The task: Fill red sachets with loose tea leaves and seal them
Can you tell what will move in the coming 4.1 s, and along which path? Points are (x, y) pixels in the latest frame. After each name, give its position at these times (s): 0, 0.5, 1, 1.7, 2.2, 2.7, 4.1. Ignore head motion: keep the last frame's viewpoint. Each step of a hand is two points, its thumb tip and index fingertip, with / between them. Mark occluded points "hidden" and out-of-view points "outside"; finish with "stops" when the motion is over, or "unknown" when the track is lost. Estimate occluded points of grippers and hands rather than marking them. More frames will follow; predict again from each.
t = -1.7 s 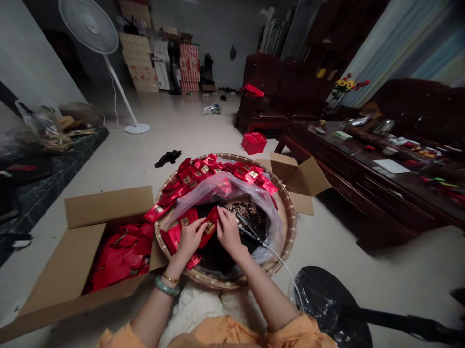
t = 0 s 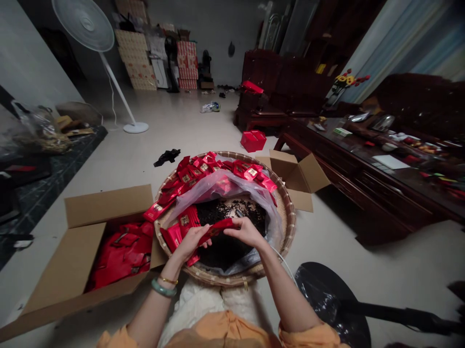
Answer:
red foil sachet: (216, 230) (217, 236) (215, 237) (218, 236) (205, 228) (200, 224) (203, 223)
left hand: (210, 225)/(215, 235) (213, 226)/(217, 226) (204, 222)/(203, 234) (216, 242)/(220, 227) (204, 232)/(204, 220) (200, 229)/(197, 218) (204, 226)/(200, 216)
right hand: (223, 232)/(219, 229) (222, 238)/(215, 238) (228, 226)/(221, 241) (223, 225)/(215, 236) (236, 220)/(230, 228) (212, 249)/(219, 224) (240, 211)/(232, 211)

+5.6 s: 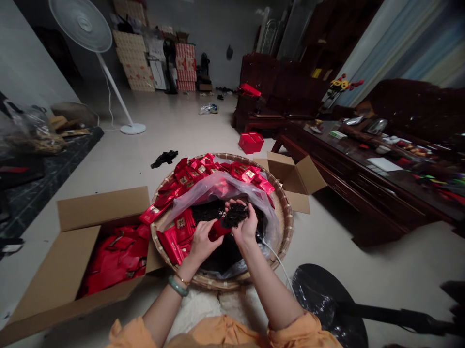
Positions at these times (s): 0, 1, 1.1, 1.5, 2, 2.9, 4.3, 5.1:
left hand: (220, 235)/(219, 221) (219, 236)/(216, 220) (218, 236)/(216, 220) (218, 233)/(213, 219) (218, 233)/(213, 220) (217, 234)/(212, 217) (215, 236)/(213, 227) (220, 243)/(219, 235)
right hand: (248, 203)/(240, 202) (236, 212)/(218, 212) (240, 210)/(221, 211) (252, 207)/(238, 204) (221, 235)/(221, 217) (220, 231)/(213, 219) (227, 221)/(225, 225) (226, 229)/(227, 226)

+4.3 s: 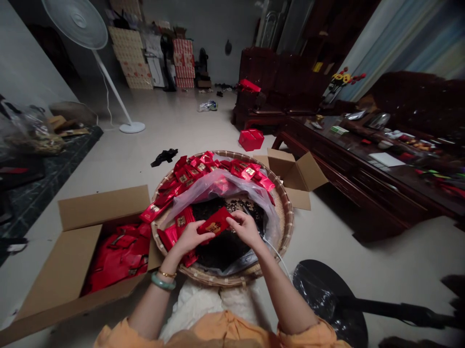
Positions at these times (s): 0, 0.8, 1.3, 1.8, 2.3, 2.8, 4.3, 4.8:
red foil sachet: (215, 224) (221, 230) (223, 230) (222, 238) (222, 242) (224, 242) (226, 250) (219, 248)
left hand: (215, 234)/(214, 225) (221, 241)/(219, 233) (221, 244)/(220, 241) (225, 233)/(226, 231) (226, 235)/(225, 232) (224, 231)/(226, 234) (221, 227)/(224, 223) (226, 228)/(226, 230)
right hand: (226, 219)/(225, 222) (226, 227)/(227, 223) (230, 218)/(231, 225) (227, 220)/(229, 224) (228, 223)/(231, 231) (230, 222)/(231, 225) stops

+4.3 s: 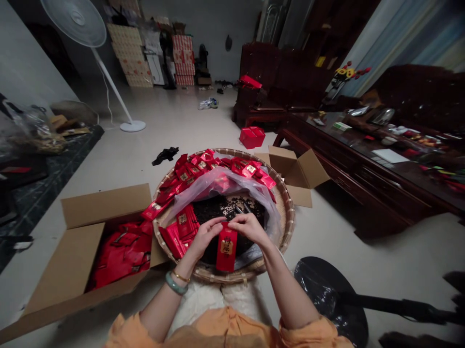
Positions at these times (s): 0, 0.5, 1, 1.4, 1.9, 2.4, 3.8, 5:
red foil sachet: (227, 247) (220, 246) (220, 241) (218, 239) (217, 248) (219, 236) (223, 239) (223, 244)
left hand: (221, 225)/(225, 221) (227, 226)/(227, 228) (233, 237)/(232, 234) (229, 235)/(228, 231) (223, 233)/(227, 238) (219, 237)/(227, 231) (226, 238)/(226, 231) (223, 228)/(224, 233)
right hand: (229, 223)/(230, 228) (225, 223)/(230, 226) (234, 214)/(233, 217) (245, 222)/(248, 210) (226, 233)/(225, 229) (227, 243)/(228, 239) (227, 237)/(228, 231) (225, 230)/(228, 230)

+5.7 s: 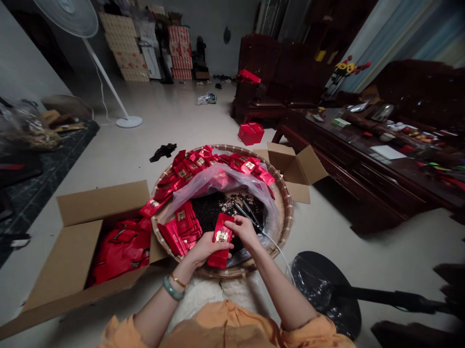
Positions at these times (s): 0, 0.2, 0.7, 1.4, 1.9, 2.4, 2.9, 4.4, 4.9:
red foil sachet: (221, 241) (221, 240) (220, 247) (220, 242) (222, 231) (228, 229) (226, 222) (239, 220) (232, 222)
left hand: (232, 245)/(231, 238) (231, 244)/(229, 237) (232, 253)/(227, 247) (231, 254)/(224, 245) (225, 236)/(224, 218) (221, 230)/(228, 224) (217, 221)/(216, 223) (228, 223)/(236, 224) (218, 222)/(221, 220)
right hand: (225, 222)/(231, 227) (225, 222)/(232, 227) (223, 226)/(227, 228) (230, 216)/(225, 221) (227, 227)/(226, 226) (234, 225)/(230, 222) (236, 221)/(239, 211) (266, 207)/(246, 206) (260, 208)/(242, 207)

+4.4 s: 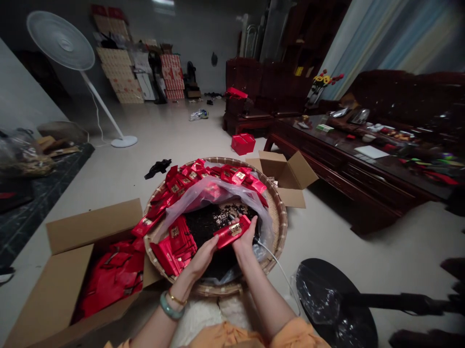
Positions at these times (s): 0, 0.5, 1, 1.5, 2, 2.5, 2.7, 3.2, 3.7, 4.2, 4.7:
red foil sachet: (232, 232) (224, 235) (220, 236) (242, 226) (228, 251) (224, 255) (221, 251) (213, 244) stops
handful of loose tea leaves: hidden hidden hidden (209, 240) (197, 236) (197, 237) (195, 237) (193, 231) (194, 231) stops
left hand: (220, 236)/(228, 236) (211, 236)/(214, 234) (215, 232)/(217, 231) (206, 228)/(208, 227) (191, 226)/(195, 221) (193, 225)/(197, 220) (191, 226)/(195, 221) (187, 220)/(192, 219) (189, 220)/(194, 219) (190, 220)/(195, 219) (191, 217)/(199, 218)
right hand: (257, 216)/(239, 217) (251, 218)/(234, 219) (227, 243)/(219, 226) (269, 215)/(254, 215) (246, 231)/(248, 228) (224, 270)/(213, 246) (223, 262)/(216, 244) (212, 249)/(208, 235) (214, 251)/(211, 232) (219, 245)/(213, 238) (213, 240)/(209, 240)

